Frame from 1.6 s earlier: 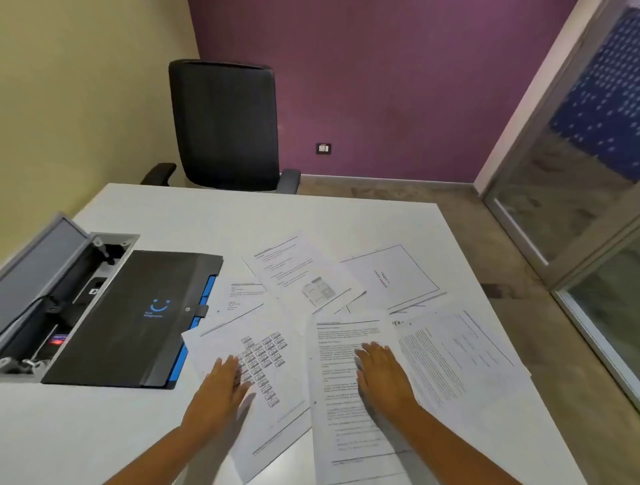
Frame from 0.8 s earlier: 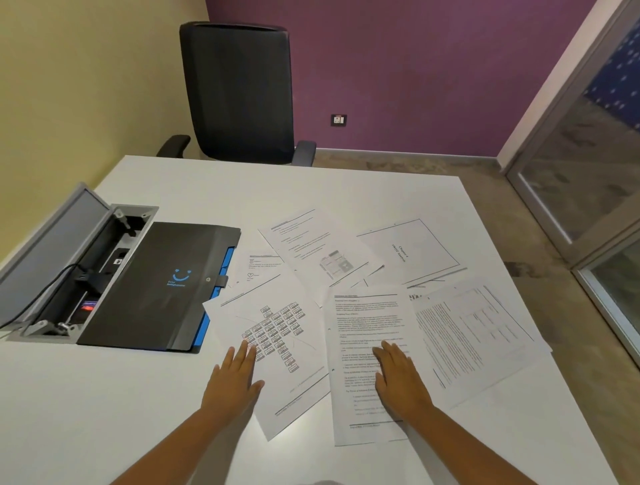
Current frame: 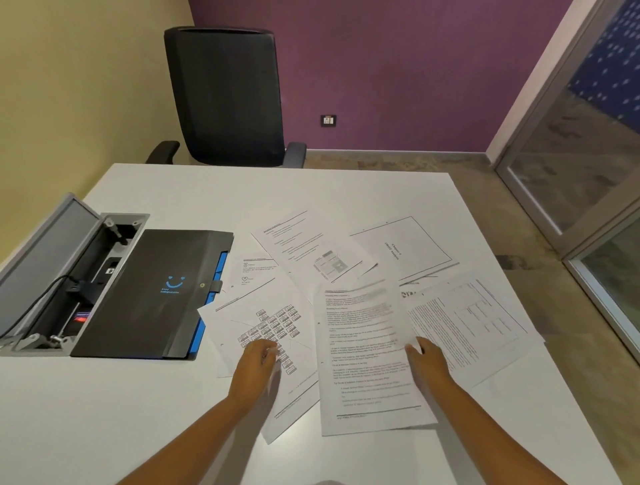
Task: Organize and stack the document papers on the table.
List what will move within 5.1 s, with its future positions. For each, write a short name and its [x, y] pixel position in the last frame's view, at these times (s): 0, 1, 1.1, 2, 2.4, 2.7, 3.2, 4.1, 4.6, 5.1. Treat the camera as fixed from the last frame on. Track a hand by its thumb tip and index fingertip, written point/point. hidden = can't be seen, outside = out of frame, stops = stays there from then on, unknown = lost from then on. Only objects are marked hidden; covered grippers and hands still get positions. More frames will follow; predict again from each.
sheet of text paragraphs: [365, 352] [309, 335] [310, 336] [283, 332] [279, 308] [277, 271] hidden hidden hidden hidden
sheet with table and text: [468, 326] [462, 325] [465, 325] [333, 343] [332, 338] [352, 293] [340, 302] [243, 333] [236, 352] [245, 358]
sheet with organization chart: [272, 340] [272, 340] [272, 340] [272, 340] [272, 340] [272, 340] [272, 340] [272, 340] [313, 349] [382, 317]
left hand: [272, 348]/[277, 346] [264, 344]/[266, 351] [265, 344]/[267, 351] [279, 368]/[278, 355] [277, 355]/[275, 342] [275, 322]/[278, 309] [296, 299]/[299, 287] [204, 344]/[201, 337] [200, 361]/[195, 361] [200, 366]/[201, 367]
right hand: [409, 348]/[410, 342] [405, 365]/[411, 347] [408, 364]/[418, 340] [355, 430]/[349, 430] [384, 352]/[392, 341] [368, 329]/[375, 320] [362, 311]/[376, 304] [371, 344]/[368, 338] [374, 352]/[370, 353] [454, 364]/[445, 363]

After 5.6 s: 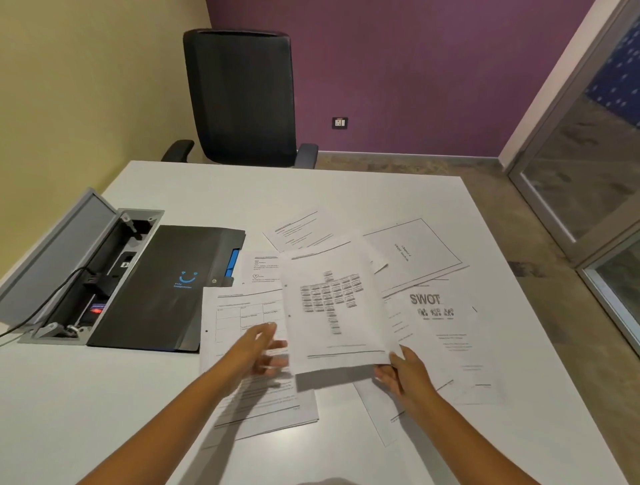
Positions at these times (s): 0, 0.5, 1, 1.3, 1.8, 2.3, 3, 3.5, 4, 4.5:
sheet with organization chart: [333, 303] [277, 300] [267, 296] [270, 295] [307, 308] [313, 304] [324, 291] [321, 300] [271, 322] [266, 361]
sheet with text and small figure: [305, 233] [305, 233] [305, 233] [319, 182] [362, 285] [325, 296] hidden hidden hidden hidden
left hand: [276, 323]/[279, 328] [240, 339]/[237, 333] [235, 334]/[230, 329] [240, 334]/[235, 329] [276, 349]/[277, 350] [291, 349]/[288, 348] [293, 316]/[286, 305] [290, 313]/[284, 304] [227, 338]/[223, 337] [223, 379]/[220, 376]
right hand: [388, 355]/[384, 347] [369, 347]/[363, 341] [354, 315]/[339, 295] [349, 318]/[331, 289] [333, 409]/[307, 396] [375, 330]/[386, 320] [361, 317]/[363, 298] [353, 322]/[353, 309] [313, 345]/[316, 325] [302, 375]/[311, 357]

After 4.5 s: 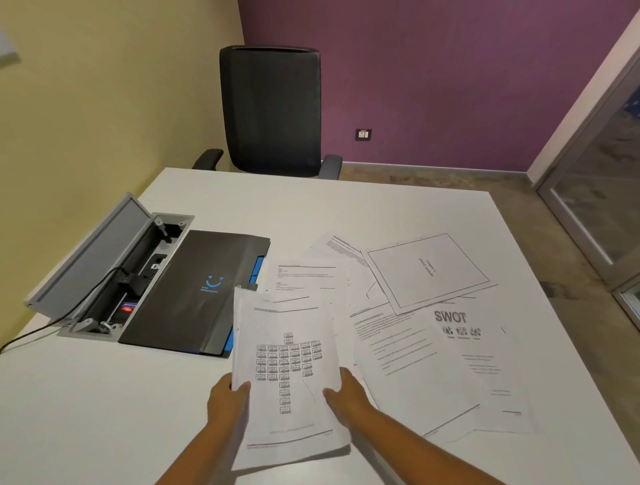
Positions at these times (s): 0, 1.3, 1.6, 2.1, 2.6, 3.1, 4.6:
sheet with organization chart: [288, 370] [315, 312] [314, 324] [307, 322] [296, 350] [298, 351] [270, 308]
sheet with spaced text lines: [405, 365] [405, 365] [405, 365] [405, 365] [405, 365] [416, 371] [309, 338]
left hand: [245, 385]/[242, 382] [262, 362]/[260, 350] [278, 355]/[270, 340] [259, 356]/[254, 347] [247, 377]/[238, 372] [243, 369]/[236, 359] [261, 368]/[259, 371]
right hand: [323, 387]/[332, 369] [351, 362]/[348, 346] [343, 360]/[345, 343] [344, 356]/[341, 349] [434, 357]/[429, 347] [458, 379]/[453, 381] [368, 345]/[361, 342]

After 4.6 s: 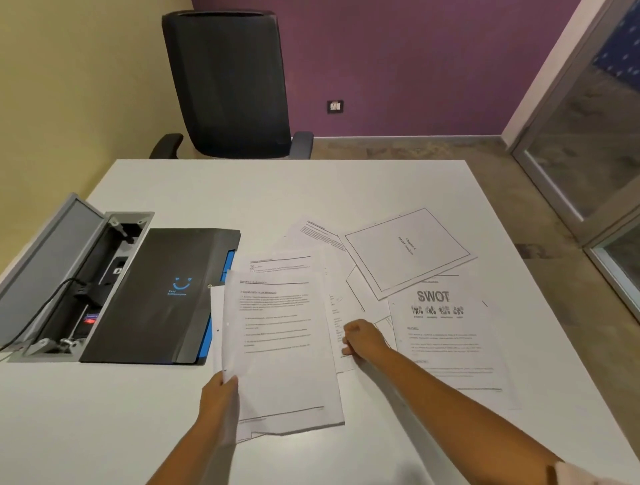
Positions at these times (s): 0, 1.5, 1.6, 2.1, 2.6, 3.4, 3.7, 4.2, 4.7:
sheet with spaced text lines: [281, 345] [273, 352] [274, 351] [262, 336] hidden hidden hidden hidden hidden
sheet with icon list: [360, 310] [375, 243] [384, 247] [324, 327] [327, 261] [329, 310] [331, 314] [319, 309] [288, 325]
left hand: [239, 373]/[237, 375] [236, 380]/[235, 378] [239, 378]/[240, 378] [287, 346]/[292, 337] [281, 318]/[279, 308] [292, 319]/[283, 306] [293, 339]/[284, 322] [299, 345]/[292, 332] [248, 349]/[241, 341]
right hand: [351, 335]/[343, 332] [433, 288]/[428, 284] [439, 299]/[434, 297] [380, 359]/[384, 341] [381, 331]/[381, 314] [362, 321]/[373, 309] [355, 332]/[369, 322] [350, 348]/[354, 326] [336, 344]/[340, 326]

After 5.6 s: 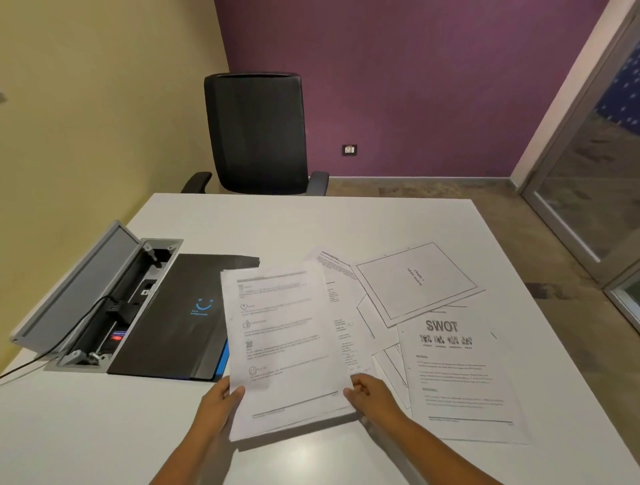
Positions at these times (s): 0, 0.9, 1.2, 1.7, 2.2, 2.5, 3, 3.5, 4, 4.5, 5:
sheet with icon list: [287, 345] [299, 340] [298, 347] [270, 371] [274, 382] [277, 379] [281, 383] [258, 367] stops
sheet of dense text with handwriting: [343, 325] hidden hidden [333, 340] [337, 343] [344, 337] [374, 293] [308, 357] [309, 356] [314, 358] [315, 365]
SWOT sheet: [456, 369] [456, 369] [456, 369] [456, 369] [456, 369] [456, 369] [456, 369] [456, 369] [456, 369] [462, 369] [467, 383]
left hand: [243, 391]/[244, 379] [266, 350]/[267, 334] [270, 378]/[266, 365] [237, 388]/[235, 389] [236, 392]/[227, 390] [233, 390]/[231, 386] [244, 358]/[246, 374] [282, 383]/[280, 371] [282, 382]/[280, 369] [287, 382]/[285, 371] [283, 389]/[284, 381]
right hand: [344, 393]/[345, 394] [334, 360]/[337, 344] [340, 390]/[344, 376] [373, 383]/[375, 369] [371, 382]/[387, 372] [387, 363]/[384, 366] [434, 345]/[431, 343] [415, 387]/[420, 374] [477, 406]/[519, 398] [478, 408]/[521, 416] [520, 430]/[516, 431]

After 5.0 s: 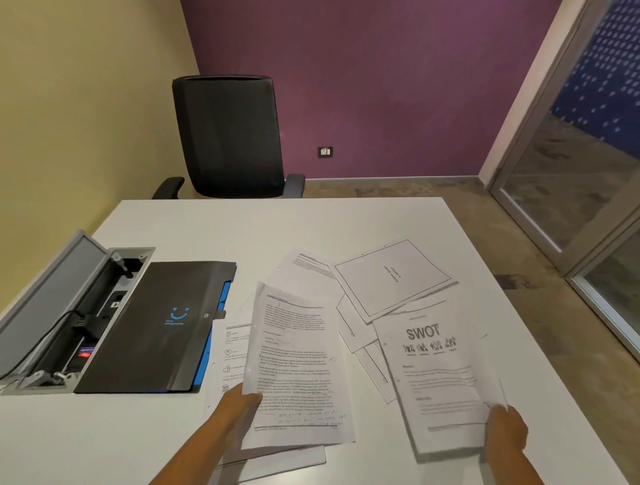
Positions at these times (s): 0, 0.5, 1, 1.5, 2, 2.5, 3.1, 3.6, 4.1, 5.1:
sheet of dense text with handwriting: [296, 367] [296, 371] [263, 339] [319, 238] hidden hidden hidden hidden hidden hidden
SWOT sheet: [440, 372] [373, 353] [319, 378] [334, 334] [338, 347] [288, 339] [266, 394] [275, 331] [283, 357] [267, 346]
left hand: [264, 394]/[265, 386] [274, 392]/[274, 384] [287, 409]/[289, 391] [286, 358]/[289, 343] [296, 364]/[293, 342] [236, 349]/[240, 351] [231, 423]/[227, 427] [235, 365]/[232, 353] [238, 357]/[234, 344] [238, 379]/[235, 376]
right hand: [494, 415]/[491, 415] [421, 390]/[415, 385] [370, 419]/[370, 405] [374, 355]/[374, 339] [367, 369]/[371, 355] [344, 364]/[338, 354] [312, 423]/[309, 417] [316, 370]/[316, 354] [318, 371]/[319, 361] [330, 378]/[318, 378]

